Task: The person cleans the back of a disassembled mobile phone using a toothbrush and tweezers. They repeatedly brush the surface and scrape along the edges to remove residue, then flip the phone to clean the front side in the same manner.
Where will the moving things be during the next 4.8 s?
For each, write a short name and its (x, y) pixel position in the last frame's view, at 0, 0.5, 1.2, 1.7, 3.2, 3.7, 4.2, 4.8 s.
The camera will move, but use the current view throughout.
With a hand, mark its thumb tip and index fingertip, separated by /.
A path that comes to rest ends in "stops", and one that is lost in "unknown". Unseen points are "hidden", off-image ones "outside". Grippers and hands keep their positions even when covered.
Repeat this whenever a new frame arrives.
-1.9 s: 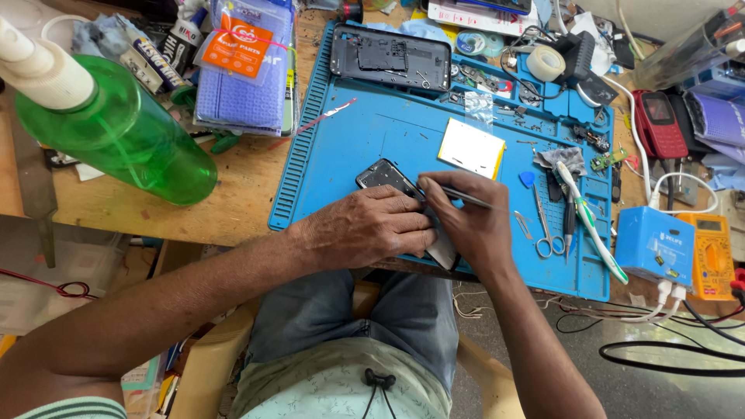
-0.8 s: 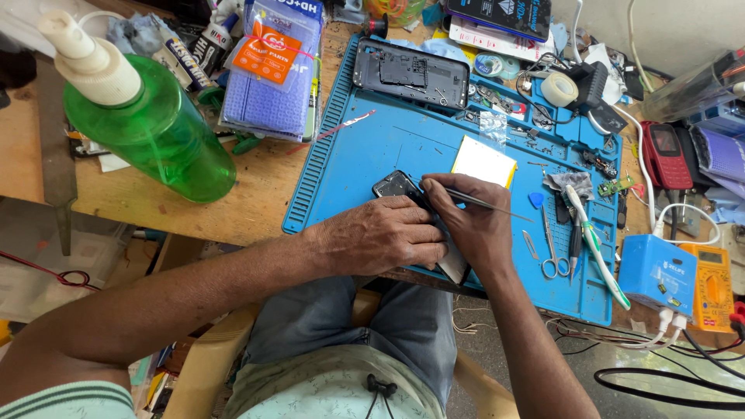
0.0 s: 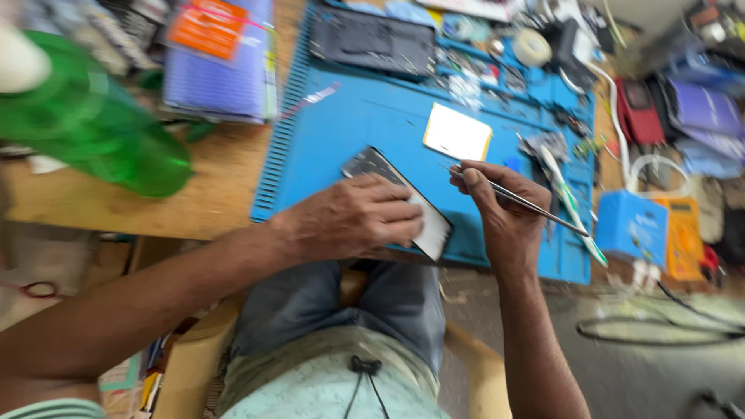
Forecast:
disassembled phone frame with silver plate: (398, 204) (397, 216) (401, 205) (401, 212) stops
green and white toothbrush: (570, 204) (561, 208) (513, 257) (477, 240) (427, 187) (420, 189) (496, 261) (488, 251)
left hand: (399, 255)/(409, 229) (402, 254)/(427, 234) (397, 251)/(418, 229) (401, 247)/(420, 232) (402, 252)/(413, 239) (401, 257)/(412, 240) (401, 250)/(418, 233) (402, 254)/(420, 235)
right hand: (472, 177)/(465, 169) (546, 209)/(563, 202) (507, 278)/(493, 242) (478, 258)/(454, 226) (424, 194)/(406, 168) (426, 197)/(405, 170) (494, 272)/(472, 240) (494, 267)/(469, 241)

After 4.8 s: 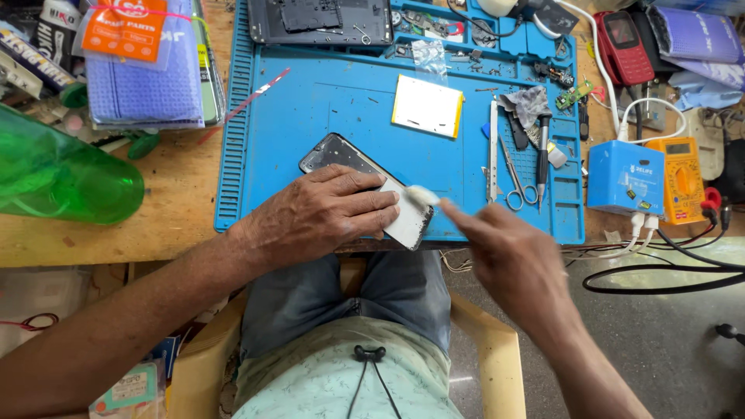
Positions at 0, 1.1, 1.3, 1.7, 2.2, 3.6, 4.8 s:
disassembled phone frame with silver plate: (367, 191) (364, 186) (363, 182) (366, 186) (365, 188) (363, 172) (360, 199)
metal tweezers: (492, 152) (492, 152) (492, 152) (492, 152) (492, 152) (492, 152) (475, 212)
green and white toothbrush: (463, 221) (455, 265) (472, 233) (464, 229) (468, 233) (569, 137) (574, 153)
left hand: (374, 233)/(391, 211) (373, 231)/(389, 207) (371, 230)/(391, 205) (368, 227)/(391, 207) (370, 238)/(387, 209) (378, 219)/(387, 192) (395, 232)/(371, 184)
right hand: (475, 235)/(446, 210) (468, 282)/(439, 246) (473, 260)/(454, 227) (464, 246)/(447, 213) (461, 240)/(443, 207) (570, 166)/(579, 126) (429, 181)/(435, 164)

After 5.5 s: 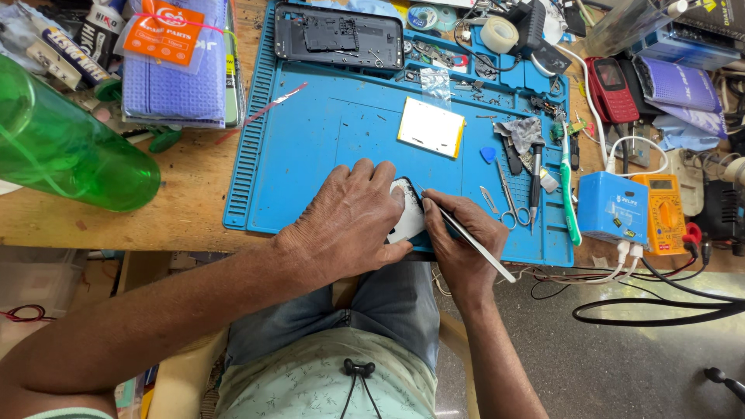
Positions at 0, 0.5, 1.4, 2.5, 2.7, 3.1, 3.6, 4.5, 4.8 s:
metal tweezers: (468, 236) (470, 238) (467, 226) (469, 221) (471, 220) (467, 222) (463, 226) (448, 237) (451, 234)
left hand: (401, 246)/(371, 217) (398, 248)/(370, 217) (400, 248)/(371, 219) (401, 250)/(384, 205) (402, 250)/(387, 201) (401, 250)/(386, 201) (403, 251)/(384, 202) (404, 249)/(396, 187) (405, 247)/(393, 190)
right hand: (427, 204)/(430, 191) (427, 206)/(428, 193) (424, 198)/(425, 185) (423, 195)/(424, 183) (424, 195)/(425, 183) (422, 195)/(422, 183) (424, 196)/(425, 185) (412, 204)/(413, 186) (417, 201)/(418, 185)

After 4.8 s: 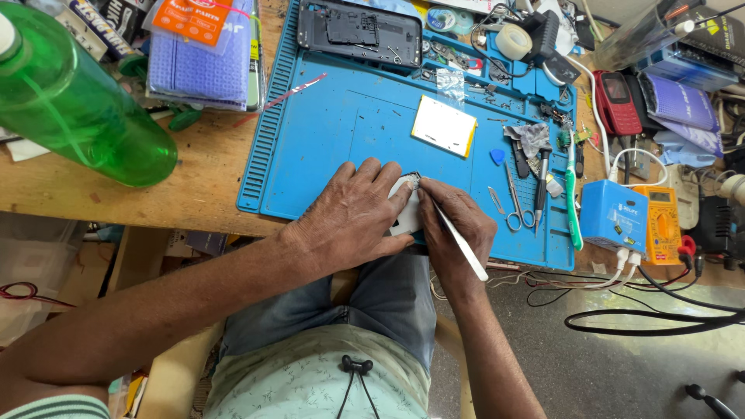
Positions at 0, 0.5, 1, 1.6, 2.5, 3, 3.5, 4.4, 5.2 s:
metal tweezers: (454, 232) (471, 212) (474, 173) (481, 219) (481, 256) (479, 267) (479, 269) (475, 246) (476, 249)
left hand: (407, 243)/(398, 186) (408, 242)/(396, 193) (408, 243)/(394, 194) (405, 243)/(385, 201) (401, 244)/(375, 208) (401, 243)/(372, 207) (400, 239)/(381, 199) (401, 243)/(379, 207) (400, 248)/(381, 205)
right hand: (421, 197)/(423, 182) (431, 184)/(433, 176) (426, 166)/(432, 167) (435, 194)/(436, 183) (439, 221)/(442, 209) (440, 224)/(443, 214) (439, 221)/(442, 210) (436, 213)/(439, 203) (434, 208)/(437, 198)

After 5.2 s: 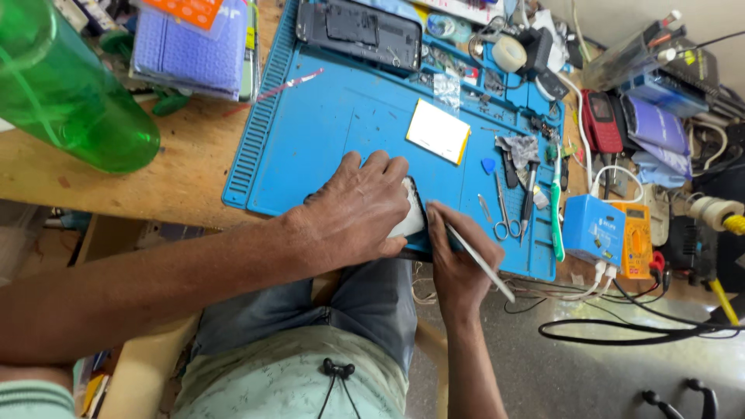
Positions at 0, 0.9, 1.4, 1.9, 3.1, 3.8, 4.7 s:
metal tweezers: (471, 253) (470, 234) (470, 239) (487, 199) (491, 193) stops
green and white toothbrush: (556, 203) (556, 203) (556, 203) (556, 203) (444, 238) (458, 228) (443, 251)
left hand: (393, 246)/(377, 200) (391, 243)/(376, 204) (391, 245)/(376, 205) (395, 243)/(401, 187) (371, 254)/(383, 196) (368, 255)/(380, 196) (370, 253)/(362, 220)
right hand: (431, 207)/(436, 197) (428, 199)/(432, 187) (427, 198)/(431, 188) (471, 210)/(492, 237) (454, 247)/(433, 214) (468, 246)/(447, 212) (449, 275)/(433, 223)

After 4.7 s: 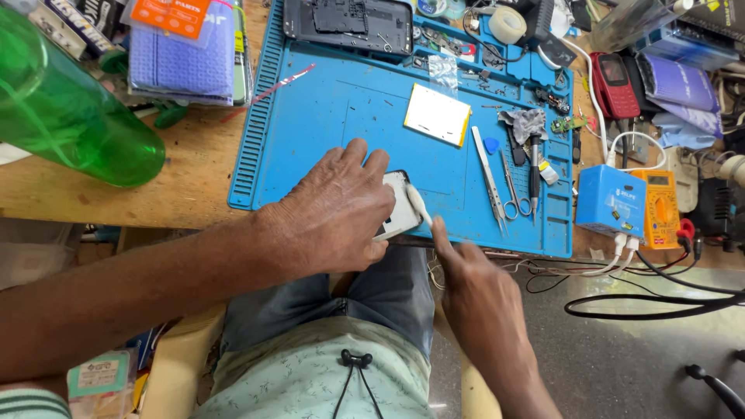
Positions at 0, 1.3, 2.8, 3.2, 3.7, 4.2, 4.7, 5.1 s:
disassembled phone frame with silver plate: (365, 214) (371, 214) (376, 198) (361, 190) (361, 190) (357, 195) stops
metal tweezers: (489, 177) (489, 177) (489, 177) (520, 197) (546, 299) (477, 226) (462, 219) (466, 213)
green and white toothbrush: (441, 237) (443, 237) (557, 170) (525, 171) stops
left hand: (370, 246)/(361, 214) (378, 247)/(372, 214) (374, 242)/(394, 172) (384, 254)/(383, 240) (415, 282)/(408, 275) (367, 233)/(387, 180) (365, 240)/(366, 197) (365, 240)/(362, 199)
right hand: (454, 264)/(433, 213) (442, 252)/(433, 209) (542, 189)/(551, 180) (522, 226)/(536, 190) (496, 287)/(507, 280) (444, 200)/(446, 181) (429, 192)/(427, 177) (429, 188)/(426, 174)

